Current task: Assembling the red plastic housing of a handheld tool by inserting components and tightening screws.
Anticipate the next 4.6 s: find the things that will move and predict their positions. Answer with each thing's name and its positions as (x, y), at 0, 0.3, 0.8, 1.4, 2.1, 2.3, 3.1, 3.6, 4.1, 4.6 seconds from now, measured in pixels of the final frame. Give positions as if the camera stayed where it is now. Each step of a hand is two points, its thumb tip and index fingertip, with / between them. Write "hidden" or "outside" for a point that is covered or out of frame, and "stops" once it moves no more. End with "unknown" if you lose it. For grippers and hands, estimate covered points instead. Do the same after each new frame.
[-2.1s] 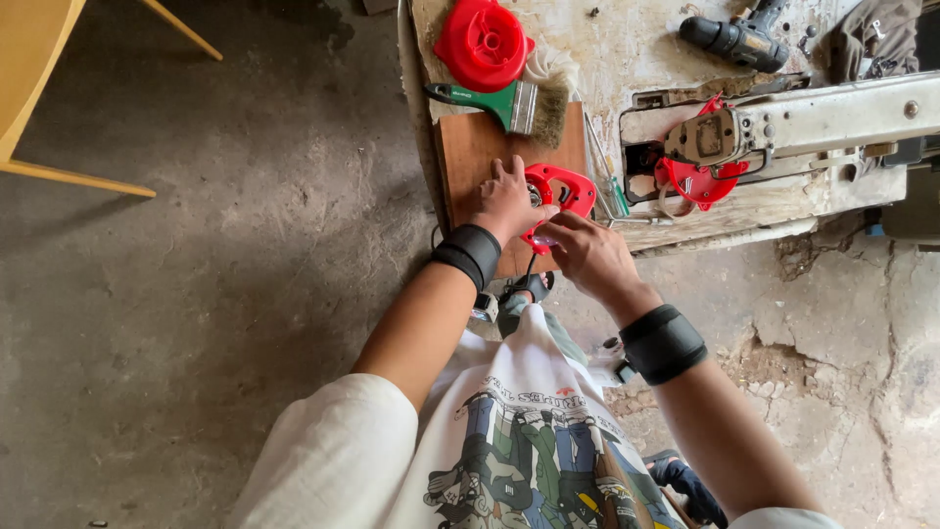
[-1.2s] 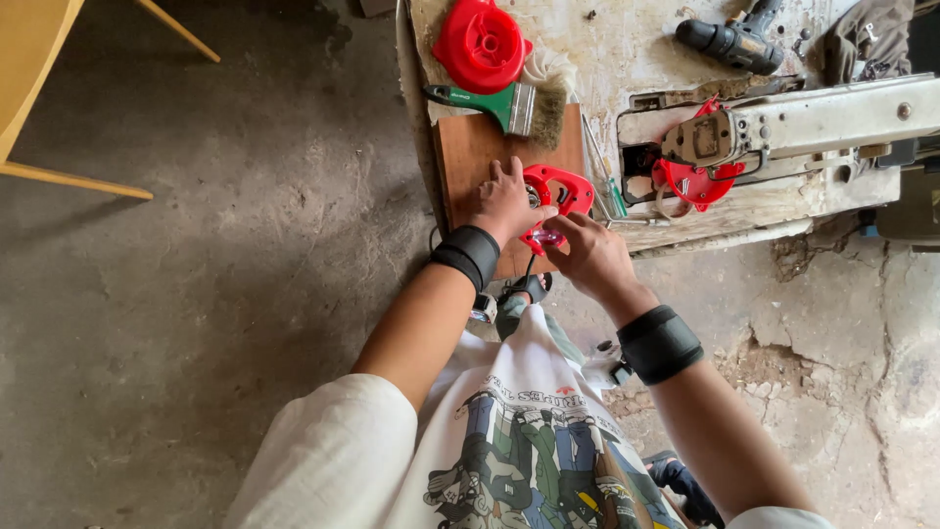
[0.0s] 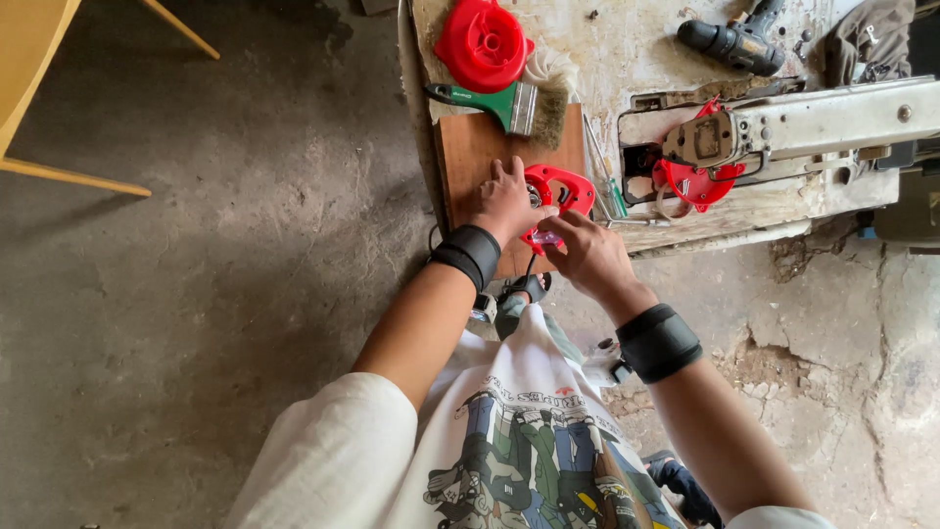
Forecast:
right hand: (546, 248)/(543, 228) (546, 253)/(531, 237) (548, 249)/(545, 219) (551, 252)/(540, 233) (538, 246)/(540, 229) (538, 248)/(547, 222) (534, 253)/(540, 228) (531, 249)/(544, 235) stops

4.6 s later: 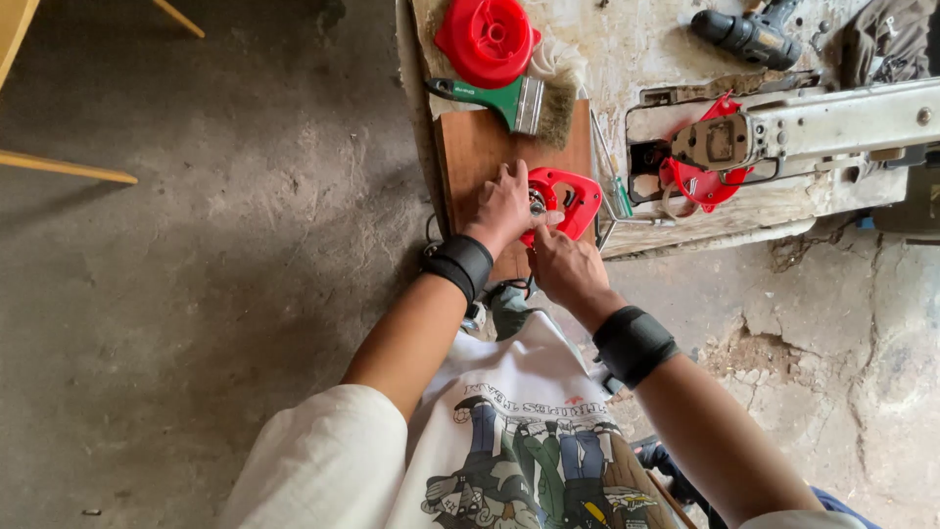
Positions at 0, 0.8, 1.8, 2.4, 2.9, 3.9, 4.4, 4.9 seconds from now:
small screwdriver with translucent pink handle: (533, 245) (533, 239) (534, 241) (534, 242) (636, 242) (632, 191) (632, 200) (618, 219)
left hand: (561, 219)/(517, 157) (566, 219)/(519, 171) (561, 217)/(519, 165) (559, 212)/(515, 155) (551, 210)/(541, 140) (547, 200)/(535, 145) (540, 206)/(537, 146) (542, 204)/(546, 149)
right hand: (530, 252)/(544, 240) (535, 248)/(540, 235) (529, 255)/(542, 236) (531, 250)/(544, 231) (626, 249)/(640, 231) (630, 199)/(633, 180) (627, 211)/(630, 190) (615, 229)/(622, 210)

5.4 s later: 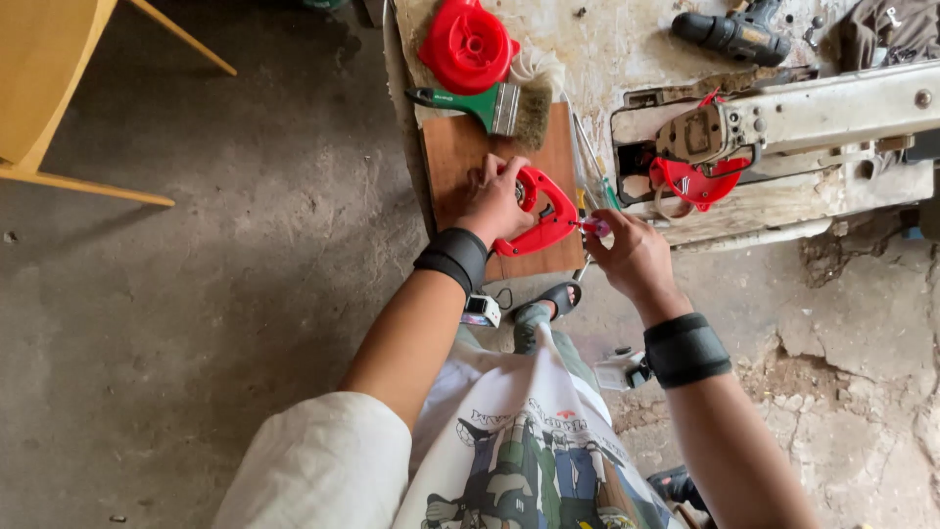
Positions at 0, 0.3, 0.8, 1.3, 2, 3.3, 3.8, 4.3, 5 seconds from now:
right hand: (588, 236)/(595, 216) (587, 235)/(592, 214) (586, 235)/(592, 218) (587, 241)/(577, 227) (590, 233)/(595, 214) (578, 230)/(602, 236) (586, 230)/(588, 217) (580, 234)/(573, 222) (587, 230)/(590, 217)

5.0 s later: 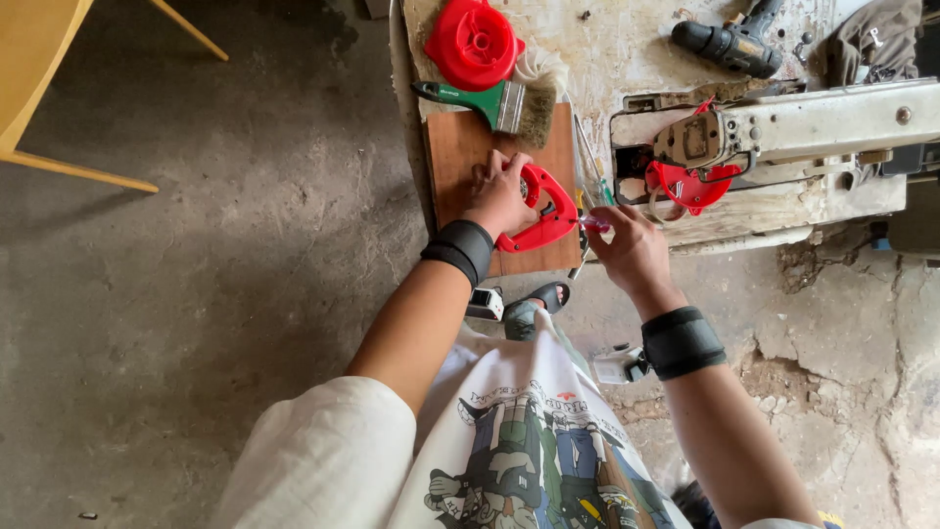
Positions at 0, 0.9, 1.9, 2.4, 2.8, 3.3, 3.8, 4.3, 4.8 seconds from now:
right hand: (589, 227)/(592, 214) (589, 231)/(580, 222) (587, 230)/(588, 216) (586, 233)/(575, 223) (589, 226)/(601, 211) (587, 234)/(587, 214) (591, 228)/(599, 214) (587, 231)/(590, 215) (586, 226)/(607, 228)

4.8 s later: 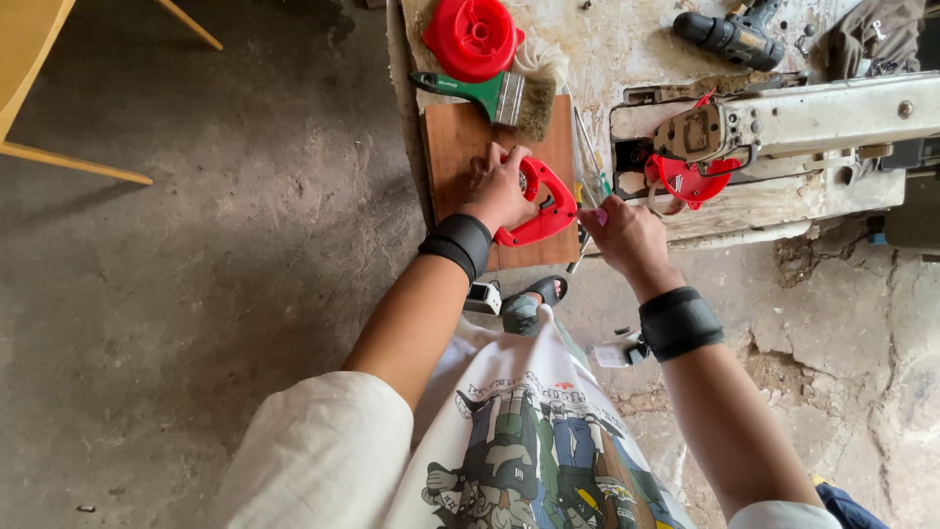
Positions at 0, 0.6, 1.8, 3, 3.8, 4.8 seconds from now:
right hand: (584, 218)/(605, 220) (582, 223)/(586, 207) (582, 224)/(572, 214) (574, 217)/(590, 209) (588, 225)/(576, 211) (582, 224)/(581, 208)

